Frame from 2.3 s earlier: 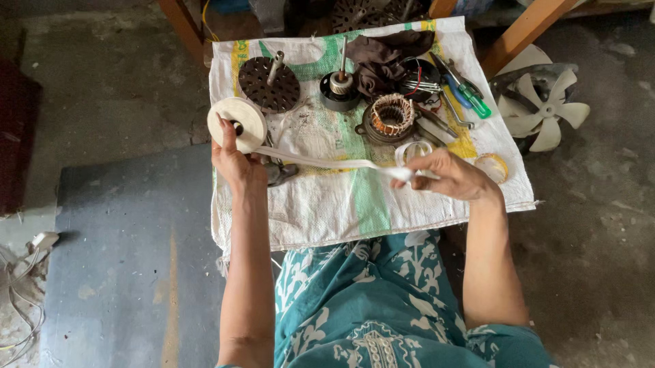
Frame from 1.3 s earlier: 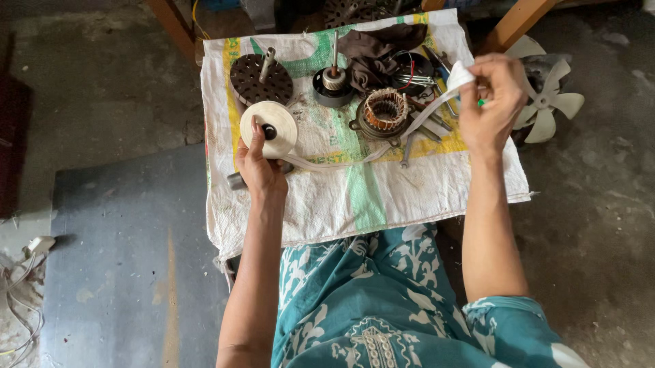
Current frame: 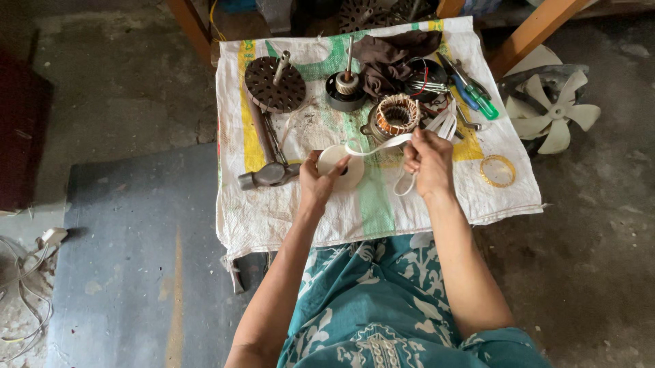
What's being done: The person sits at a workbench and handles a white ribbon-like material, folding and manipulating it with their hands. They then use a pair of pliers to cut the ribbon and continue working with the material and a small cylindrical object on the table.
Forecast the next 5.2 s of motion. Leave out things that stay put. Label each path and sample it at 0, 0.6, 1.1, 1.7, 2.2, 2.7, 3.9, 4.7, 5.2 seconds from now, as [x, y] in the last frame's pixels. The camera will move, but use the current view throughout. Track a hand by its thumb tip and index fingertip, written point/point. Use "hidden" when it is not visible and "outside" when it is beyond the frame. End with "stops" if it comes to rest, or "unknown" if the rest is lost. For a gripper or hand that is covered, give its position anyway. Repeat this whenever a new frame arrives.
loose white ribbon: [425, 143] [435, 146] [430, 144] [433, 147] [430, 144] [438, 143] stops
left hand: [341, 158]/[331, 155] [336, 157]/[326, 145] [325, 146]/[323, 141] [357, 155]/[351, 142] [367, 168]/[364, 163] stops
right hand: [413, 134]/[408, 145] [362, 191]/[365, 170] [366, 182]/[364, 173] [375, 168]/[377, 167] [377, 160]/[376, 156] [376, 148]/[376, 147] [378, 144]/[388, 135] [386, 142]/[391, 137] [413, 139]/[423, 134]

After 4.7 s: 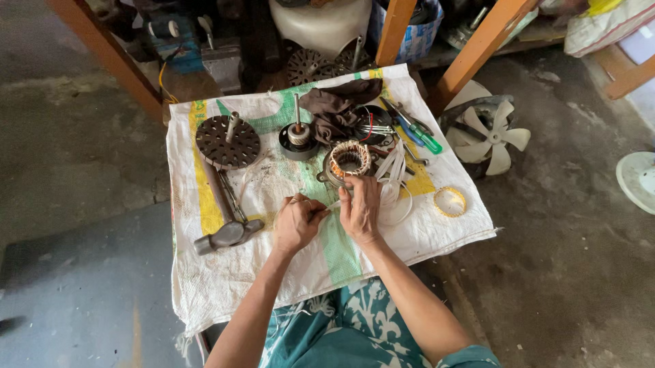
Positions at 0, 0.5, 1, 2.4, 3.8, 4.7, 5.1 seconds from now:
loose white ribbon: [392, 182] [393, 180] [383, 176] [385, 192] [383, 205] [385, 195] [394, 199]
copper-wound motor stator: [349, 163] [349, 163] [349, 163] [323, 167] stops
right hand: [341, 186]/[345, 179] [366, 181]/[375, 174] [372, 189]/[385, 172] [301, 189]/[332, 145] [369, 169]/[385, 149] [371, 187]/[390, 170] [324, 217]/[326, 204]

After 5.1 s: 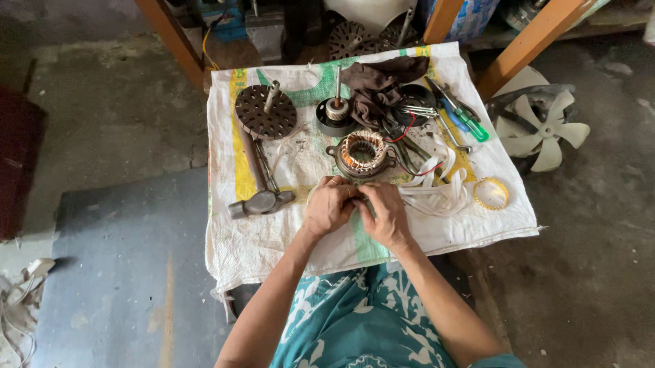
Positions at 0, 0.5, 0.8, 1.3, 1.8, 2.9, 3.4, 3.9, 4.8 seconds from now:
green-handled screwdriver: [470, 123] [470, 123] [470, 123] [470, 123] [470, 123] [470, 123] [470, 123] [470, 123] [450, 122]
left hand: [353, 202]/[359, 193] [359, 200]/[357, 192] [353, 199]/[357, 191] [363, 206]/[357, 197] [353, 205]/[356, 197] [370, 207]/[363, 201] [373, 212]/[366, 205] [373, 208]/[364, 203] [375, 199]/[366, 198]
right hand: [359, 200]/[363, 186] [366, 191]/[369, 189] [356, 200]/[367, 191] [368, 191]/[373, 190] [358, 201]/[366, 196] [371, 190]/[374, 190] [369, 189]/[372, 194] [377, 183]/[384, 183] [450, 133]/[448, 120]

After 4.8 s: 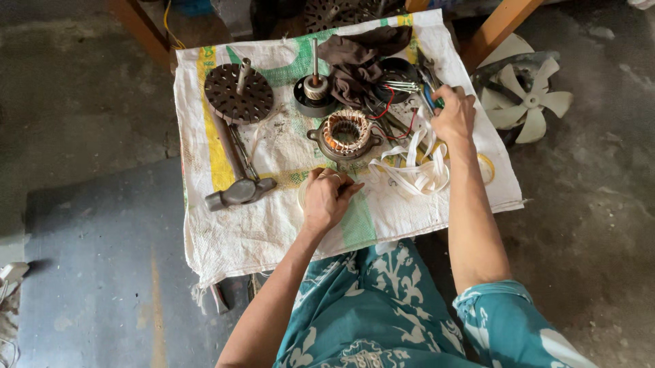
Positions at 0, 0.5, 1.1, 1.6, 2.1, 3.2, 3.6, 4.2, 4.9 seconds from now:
loose white ribbon: [418, 168] [410, 174] [419, 167] [403, 175] [409, 169] [394, 182] [418, 166] stops
green-handled screwdriver: [437, 100] [430, 134] [435, 150] stops
dark brown cloth: [358, 62] [358, 62] [358, 62] [358, 62] [379, 19] [348, 65] stops
left hand: [361, 187]/[351, 186] [360, 189]/[351, 187] [352, 194]/[355, 184] [361, 193]/[354, 191] [361, 191]/[355, 189] [359, 191]/[351, 188] [351, 197]/[352, 185] [358, 204]/[351, 192] [352, 202]/[347, 197]
right hand: [437, 112]/[436, 98] [429, 145]/[431, 132] [365, 189]/[358, 178] [379, 89]/[395, 53] [395, 26]/[400, 2] [368, 117]/[370, 108] [359, 192]/[357, 178] [364, 188]/[367, 186] [355, 187]/[367, 186]

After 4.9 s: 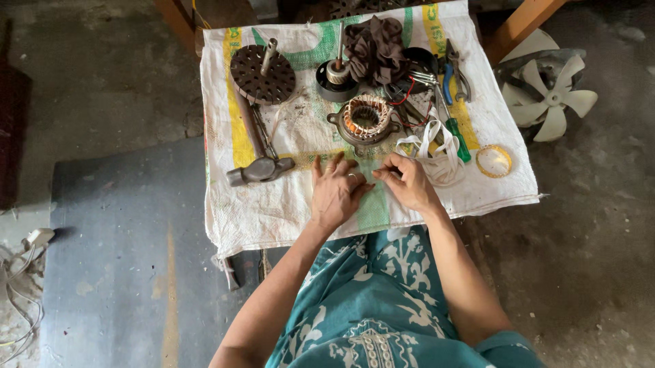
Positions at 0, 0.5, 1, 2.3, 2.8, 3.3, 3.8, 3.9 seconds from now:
left hand: [370, 187]/[365, 183] [363, 187]/[365, 183] [361, 184]/[363, 183] [353, 187]/[352, 183] [351, 181]/[346, 176] [350, 174]/[341, 178] [346, 177]/[345, 168] [347, 177]/[346, 172]
right hand: [373, 173]/[384, 173] [367, 187]/[375, 181] [367, 190]/[377, 189] [357, 196]/[357, 186] [355, 146]/[367, 145] [372, 164]/[377, 151] [350, 203]/[342, 170] [347, 208]/[342, 171]

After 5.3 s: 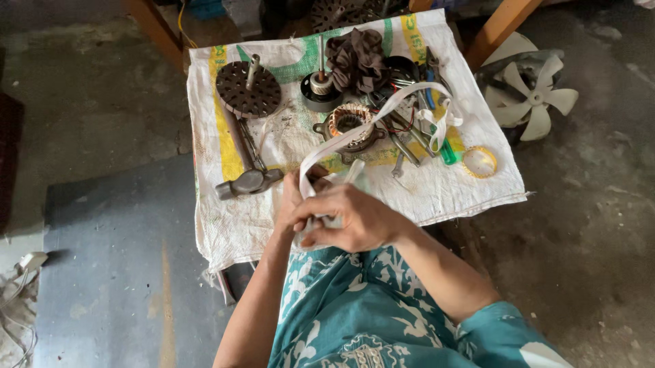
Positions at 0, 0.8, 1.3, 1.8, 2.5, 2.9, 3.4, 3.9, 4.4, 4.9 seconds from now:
loose white ribbon: [397, 102] [417, 143] [414, 143] [420, 145] stops
left hand: [322, 186]/[320, 177] [326, 176]/[325, 174] [330, 185]/[326, 181] [337, 189]/[329, 184] [338, 192]/[332, 185] [334, 190]/[332, 185] [335, 189]/[333, 184] [340, 191]/[329, 189] [339, 187]/[334, 184] [335, 186]/[332, 184]
right hand: [307, 241]/[294, 225] [326, 190]/[327, 156] [335, 189]/[333, 176] [333, 174]/[341, 175] [339, 176]/[343, 178] [344, 177]/[342, 175] [336, 172]/[339, 176] [344, 166]/[345, 173] [349, 164]/[350, 176] [337, 181]/[339, 179]

